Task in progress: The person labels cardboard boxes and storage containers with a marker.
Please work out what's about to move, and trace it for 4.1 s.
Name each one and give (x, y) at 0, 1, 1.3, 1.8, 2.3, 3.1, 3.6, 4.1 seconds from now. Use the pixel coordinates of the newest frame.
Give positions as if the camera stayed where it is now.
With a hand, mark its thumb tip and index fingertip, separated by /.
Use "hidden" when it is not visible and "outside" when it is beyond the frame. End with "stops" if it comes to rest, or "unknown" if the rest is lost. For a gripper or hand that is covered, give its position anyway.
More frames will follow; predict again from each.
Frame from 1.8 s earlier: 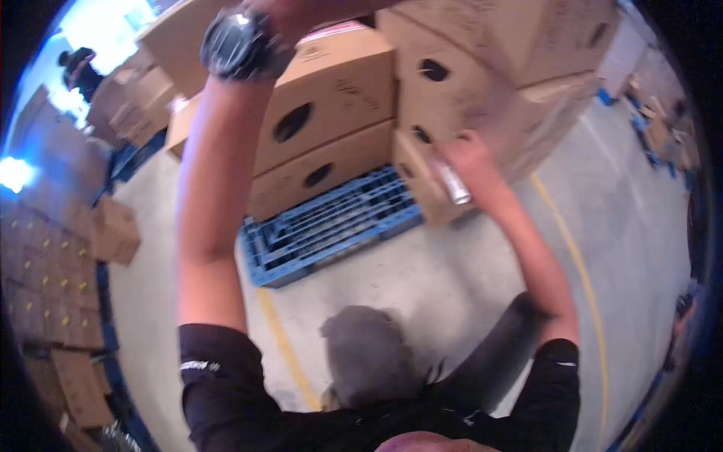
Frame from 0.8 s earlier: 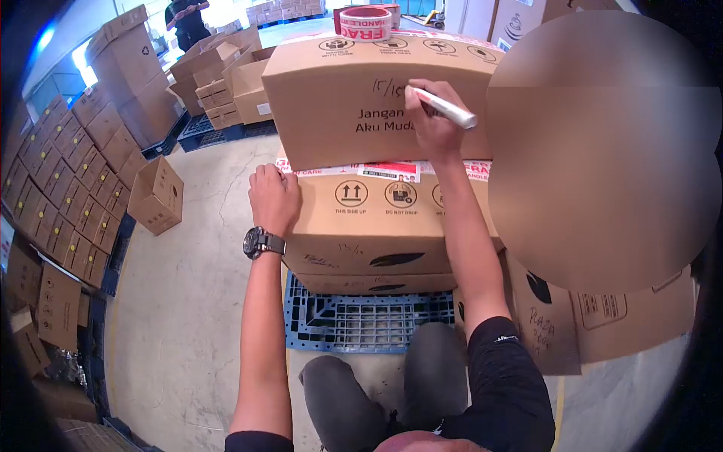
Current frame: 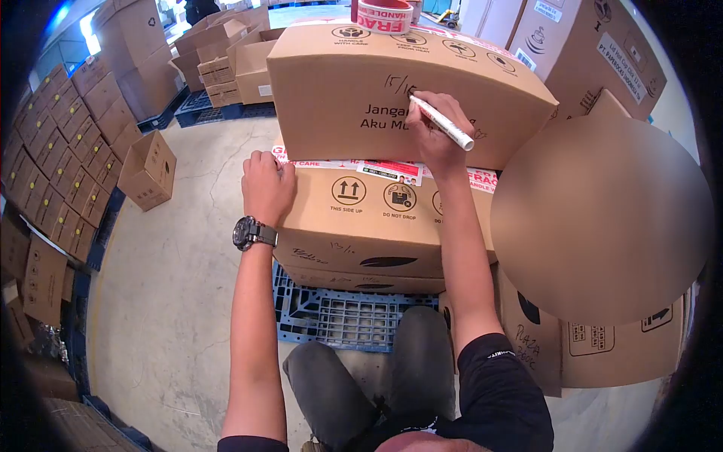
white marker pen: (442, 122) (363, 295) (361, 292) (358, 293) (357, 321) (379, 309) (380, 309) (391, 319)
right hand: (416, 101)/(420, 93) (355, 274)/(354, 264) (355, 270)/(355, 260) (354, 273)/(350, 264) (349, 311)/(350, 299) (373, 298)/(373, 290) (374, 301)/(374, 290) (380, 303)/(382, 297)

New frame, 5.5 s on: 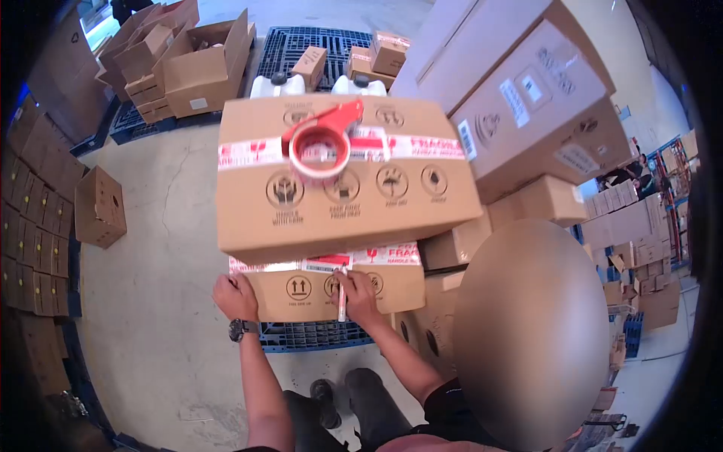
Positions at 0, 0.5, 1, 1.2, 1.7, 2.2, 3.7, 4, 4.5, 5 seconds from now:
white marker pen: (342, 296) (246, 297) (156, 290) (159, 202) (272, 110) (278, 117) (229, 166) (246, 175) stops
left hand: (238, 275)/(235, 286) (253, 276)/(240, 284) (140, 281)/(139, 288) (138, 289)/(137, 300) (144, 227)/(138, 221) (132, 197)/(129, 194) stops
right hand: (336, 290)/(338, 273) (333, 292)/(338, 281) (152, 285)/(162, 272) (153, 203)/(161, 192) (267, 102)/(269, 106) (275, 113)/(275, 118) (231, 162)/(238, 158) (251, 171)/(257, 168) stops

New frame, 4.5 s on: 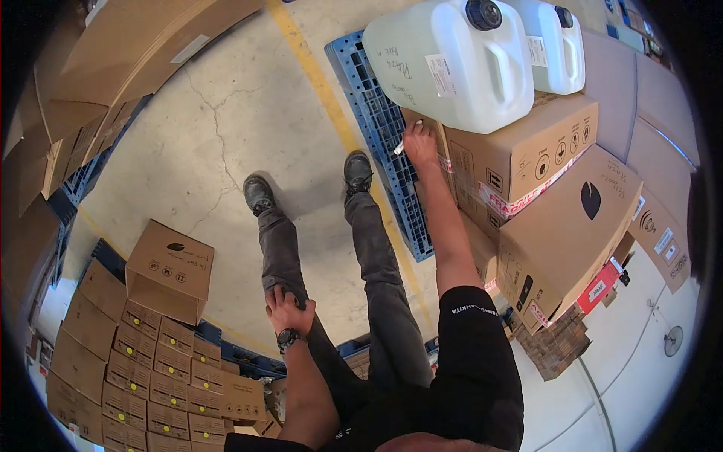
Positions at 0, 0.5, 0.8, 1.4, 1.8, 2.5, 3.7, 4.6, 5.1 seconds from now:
white marker pen: (407, 139) (408, 146) (410, 149) (368, 84) (389, 59) (396, 66) (560, 85) (534, 51) (535, 53)
left hand: (308, 305)/(294, 300) (306, 303)/(294, 300) (306, 303)/(292, 300) (304, 303)/(291, 300) (302, 302)/(289, 298) (304, 304)/(291, 300) (310, 300)/(295, 297) (312, 285)/(294, 282) (311, 286)/(293, 282)
right hand: (412, 133)/(415, 126) (416, 137)/(418, 127) (418, 141)/(421, 131) (364, 76)/(372, 60) (385, 45)/(399, 41) (393, 51)/(404, 50) (554, 53)/(562, 47) (536, 45)/(545, 41) (533, 46)/(541, 41)

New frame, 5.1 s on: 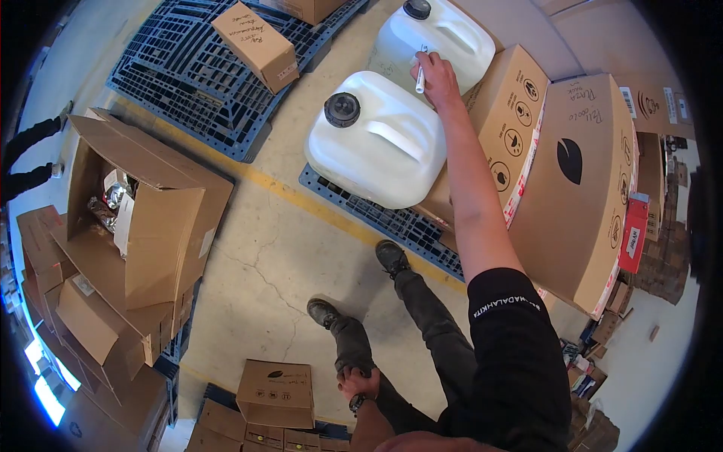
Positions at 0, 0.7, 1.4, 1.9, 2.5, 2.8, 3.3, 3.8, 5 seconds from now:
white marker pen: (421, 73) (425, 80) (453, 106) (520, 362) (568, 424) (579, 428) (609, 397) (640, 336) (647, 260)
left hand: (374, 371)/(360, 373) (371, 370)/(356, 370) (365, 372)/(354, 376) (393, 406)/(380, 407) (541, 441)/(538, 441) (562, 442)/(563, 438) (606, 398)/(606, 393) (635, 344)/(632, 340) (650, 265)/(642, 273)
right hand: (415, 69)/(417, 57) (419, 73)/(422, 63) (441, 82)/(442, 72) (514, 371)/(511, 357) (566, 428)/(561, 426) (579, 433)/(573, 435) (614, 393)/(610, 392) (642, 334)/(638, 337) (663, 179)/(663, 170)

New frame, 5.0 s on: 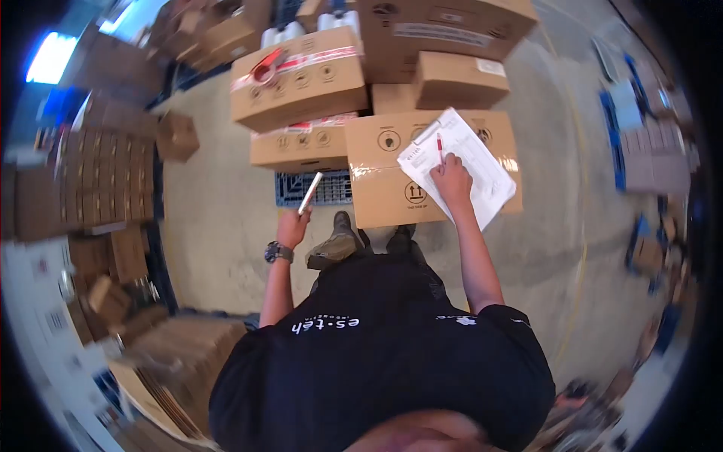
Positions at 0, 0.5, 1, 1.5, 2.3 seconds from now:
clipboard with papers: (458, 169) (455, 176) (457, 174) (458, 178) (478, 228)
red pen: (441, 153) (485, 154) (524, 170) (502, 186) (524, 237)
left hand: (310, 209)/(304, 222) (346, 328)/(344, 334) (357, 317)/(352, 317) (374, 329)/(371, 328) (425, 376)/(420, 370)
right hand: (433, 170)/(445, 163) (476, 157)/(484, 151) (521, 170)/(521, 169) (492, 193)/(504, 195) (513, 239)/(516, 245)

